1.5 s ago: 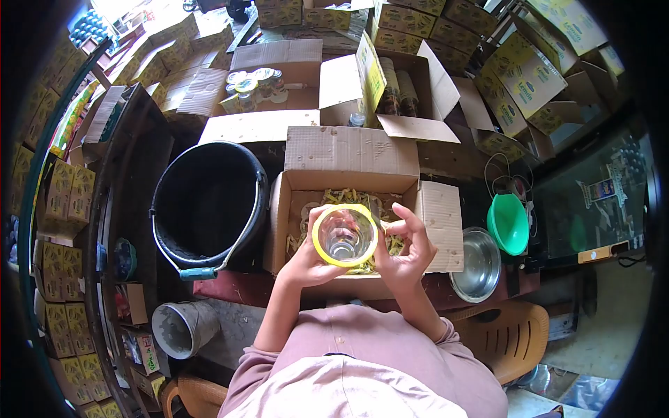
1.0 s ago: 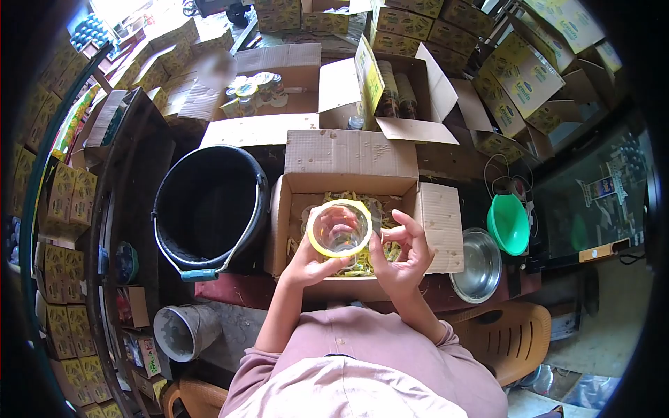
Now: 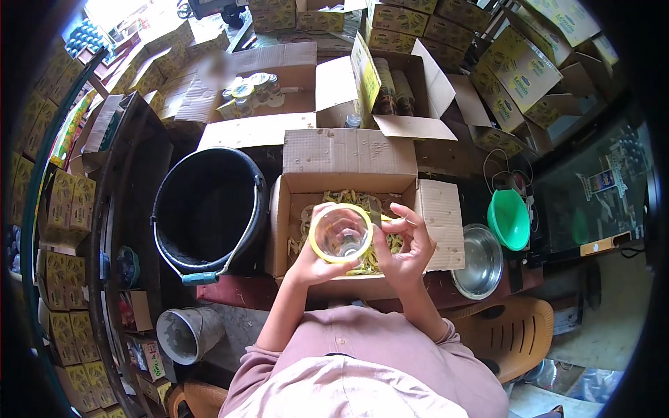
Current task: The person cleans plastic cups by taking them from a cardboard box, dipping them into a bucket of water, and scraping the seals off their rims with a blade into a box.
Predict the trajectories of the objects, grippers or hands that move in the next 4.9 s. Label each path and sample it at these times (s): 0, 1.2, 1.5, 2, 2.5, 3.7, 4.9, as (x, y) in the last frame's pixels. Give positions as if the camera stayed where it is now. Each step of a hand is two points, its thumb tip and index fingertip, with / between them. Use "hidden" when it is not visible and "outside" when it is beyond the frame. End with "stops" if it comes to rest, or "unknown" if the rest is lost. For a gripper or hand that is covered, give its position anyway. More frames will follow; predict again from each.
clear plastic cup with yellow rim: (341, 234) (337, 233) (344, 237) (348, 242) (364, 240) (384, 242) (381, 240)
small metal blade: (375, 216) (372, 227) (376, 222) (387, 218) (405, 237) (415, 216) (409, 210)
left hand: (359, 264)/(345, 208) (361, 258)/(333, 210) (362, 266)/(341, 217) (364, 272)/(352, 222) (381, 266)/(359, 222) (397, 270)/(387, 220) (386, 266)/(384, 216)
right hand: (375, 229)/(393, 204) (370, 242)/(393, 219) (376, 237)/(399, 215) (385, 235)/(409, 209) (401, 250)/(426, 230) (417, 229)/(443, 204) (410, 227)/(437, 197)

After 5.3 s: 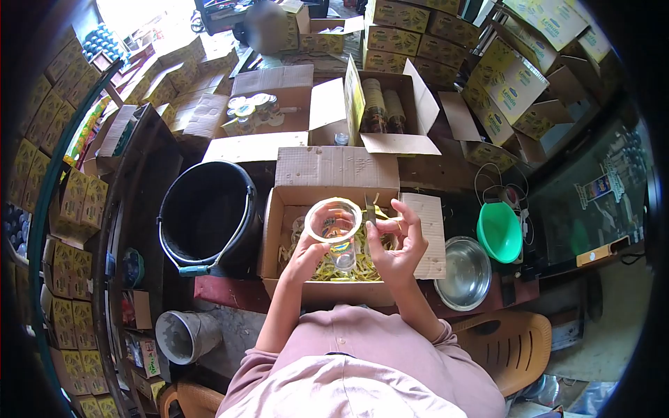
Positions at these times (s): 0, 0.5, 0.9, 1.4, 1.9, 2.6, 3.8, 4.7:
small metal blade: (371, 211) (365, 217) (368, 219) (367, 214) (364, 216) (365, 222) (369, 227) (367, 216)
left hand: (331, 247)/(337, 204) (351, 253)/(341, 209) (350, 251)/(339, 208) (350, 254)/(341, 212) (348, 267)/(344, 220) (353, 262)/(338, 219) (343, 255)/(341, 213) (353, 264)/(347, 220)
right hand: (370, 226)/(394, 200) (368, 229)/(389, 207) (368, 232)/(391, 212) (366, 231)/(390, 207) (362, 234)/(386, 205) (362, 238)/(388, 212) (368, 242)/(392, 221) (368, 231)/(387, 212)

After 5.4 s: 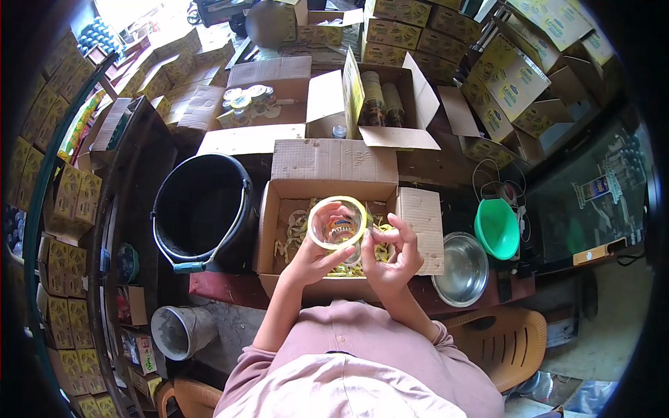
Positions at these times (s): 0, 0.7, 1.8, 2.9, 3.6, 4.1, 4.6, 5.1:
clear plastic cup with yellow rim: (339, 225) (341, 240) (334, 233) (341, 230) (339, 236) (336, 234) (339, 239) (337, 239)
left hand: (354, 252)/(340, 205) (349, 268)/(347, 221) (349, 263)/(342, 217) (353, 254)/(344, 214) (347, 261)/(346, 218) (346, 259)/(344, 216) (347, 263)/(347, 221) (353, 267)/(350, 224)

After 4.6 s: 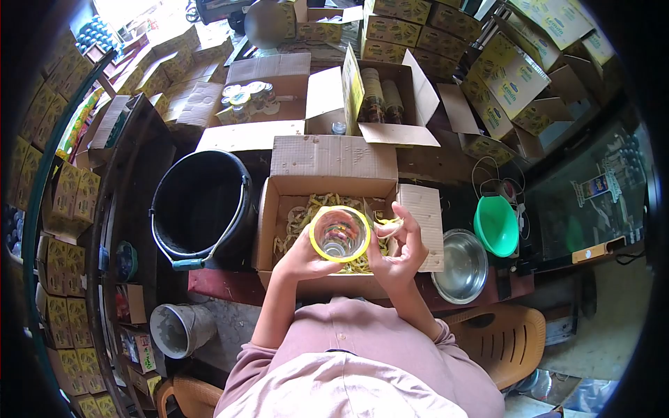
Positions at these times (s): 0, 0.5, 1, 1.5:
left hand: (347, 260)/(347, 217) (354, 263)/(351, 220) (353, 271)/(357, 230) (339, 277)/(345, 225)
right hand: (369, 233)/(394, 204) (368, 236)/(395, 207) (366, 239)/(392, 208) (371, 221)/(395, 190)

